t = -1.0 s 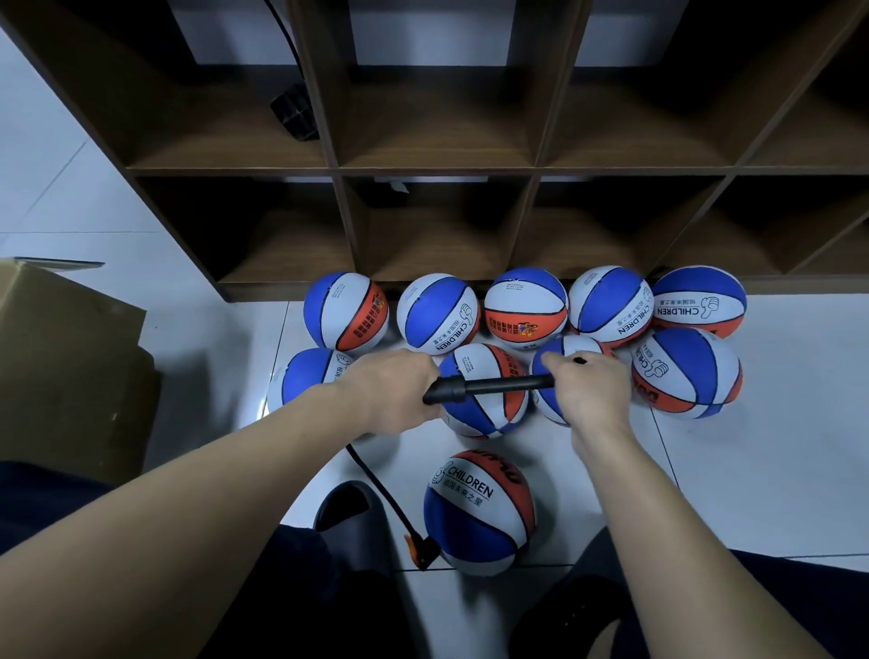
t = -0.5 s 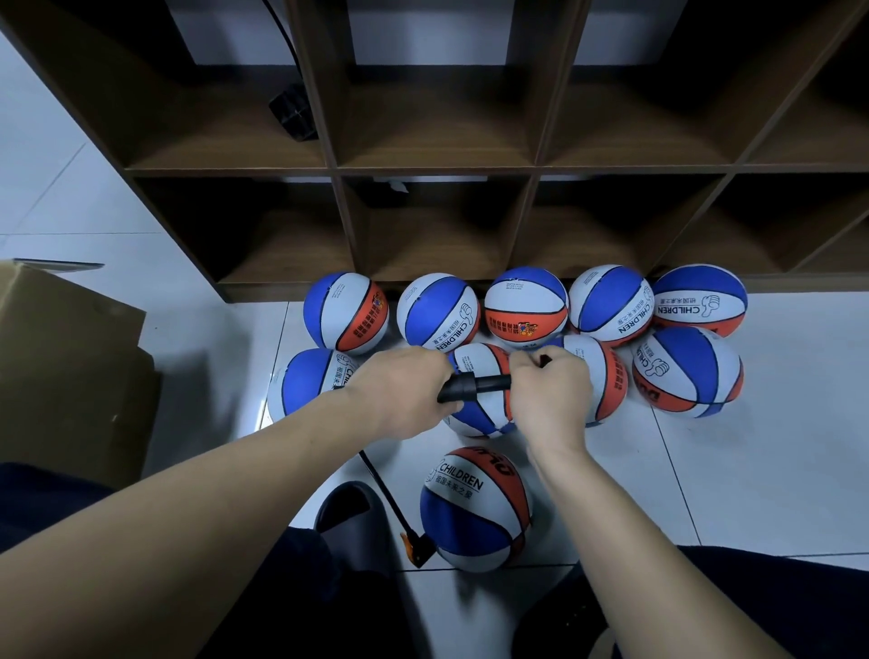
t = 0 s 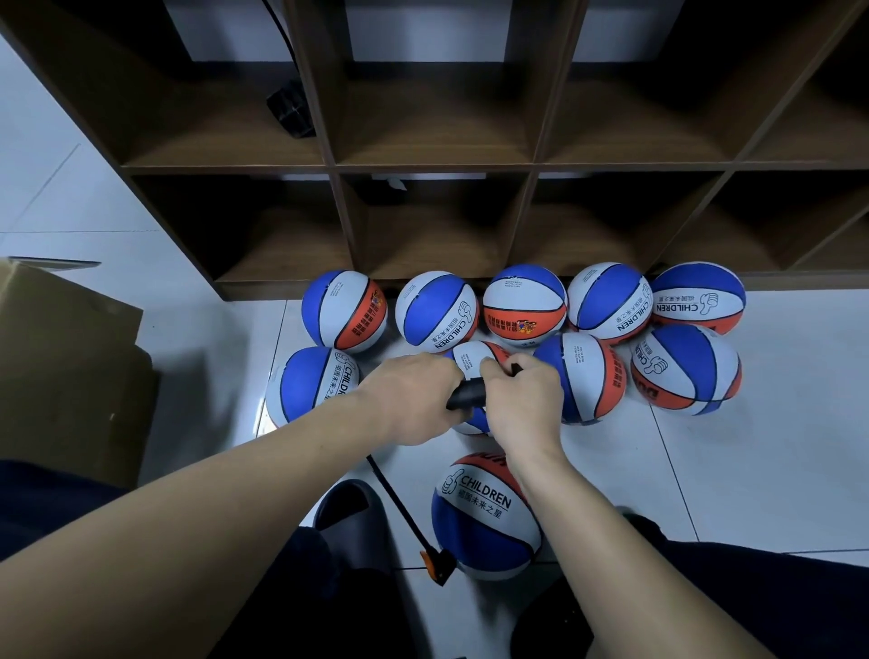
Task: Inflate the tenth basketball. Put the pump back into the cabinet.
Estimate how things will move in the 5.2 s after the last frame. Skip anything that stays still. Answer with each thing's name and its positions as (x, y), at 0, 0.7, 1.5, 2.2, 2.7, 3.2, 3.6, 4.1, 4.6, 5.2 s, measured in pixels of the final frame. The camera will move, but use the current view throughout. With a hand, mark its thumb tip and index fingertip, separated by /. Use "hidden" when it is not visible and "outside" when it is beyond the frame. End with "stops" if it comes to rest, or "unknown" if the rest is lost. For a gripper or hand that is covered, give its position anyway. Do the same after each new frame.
black hand pump with hose: (437, 397) (438, 383) (425, 379) (391, 379) (442, 465) (443, 468) (446, 466) (427, 411) (453, 336) (501, 289)
blue, white and orange basketball: (487, 516) (487, 516) (487, 516) (485, 502) (486, 493) (486, 490) (486, 490) (486, 485) stops
left hand: (466, 405)/(440, 407) (460, 392)/(437, 392) (454, 387)/(438, 388) (414, 393)/(399, 387) (479, 484)/(442, 487) (464, 487)/(441, 491) (464, 480)/(440, 482) (458, 430)/(429, 430) (470, 343)/(443, 340) (435, 295)/(416, 238)
right hand: (490, 363)/(501, 389) (537, 339)/(547, 372) (503, 311)/(492, 343) (481, 566)/(475, 443) (475, 499)/(500, 432) (449, 503)/(493, 428) (452, 504)/(497, 427) (461, 501)/(508, 417) (493, 332)/(491, 326) (543, 307)/(541, 311)

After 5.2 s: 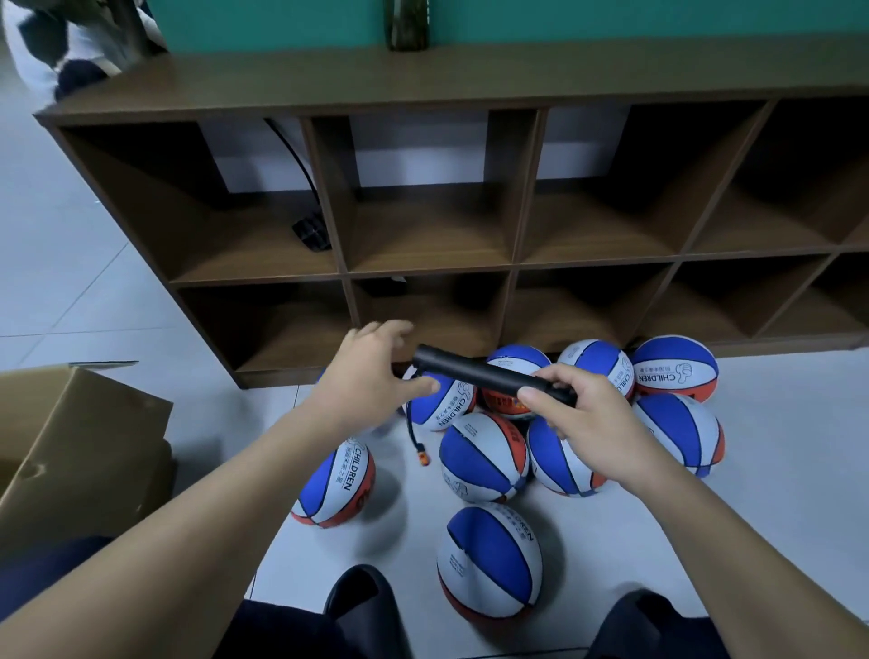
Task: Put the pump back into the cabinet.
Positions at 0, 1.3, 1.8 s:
black hand pump with hose: (489, 376) (468, 300) (438, 192)
left hand: (435, 383)/(418, 335) (442, 332)/(445, 332) (396, 294)/(389, 307)
right hand: (524, 390)/(523, 393) (456, 355)/(458, 351) (425, 217)/(438, 213)

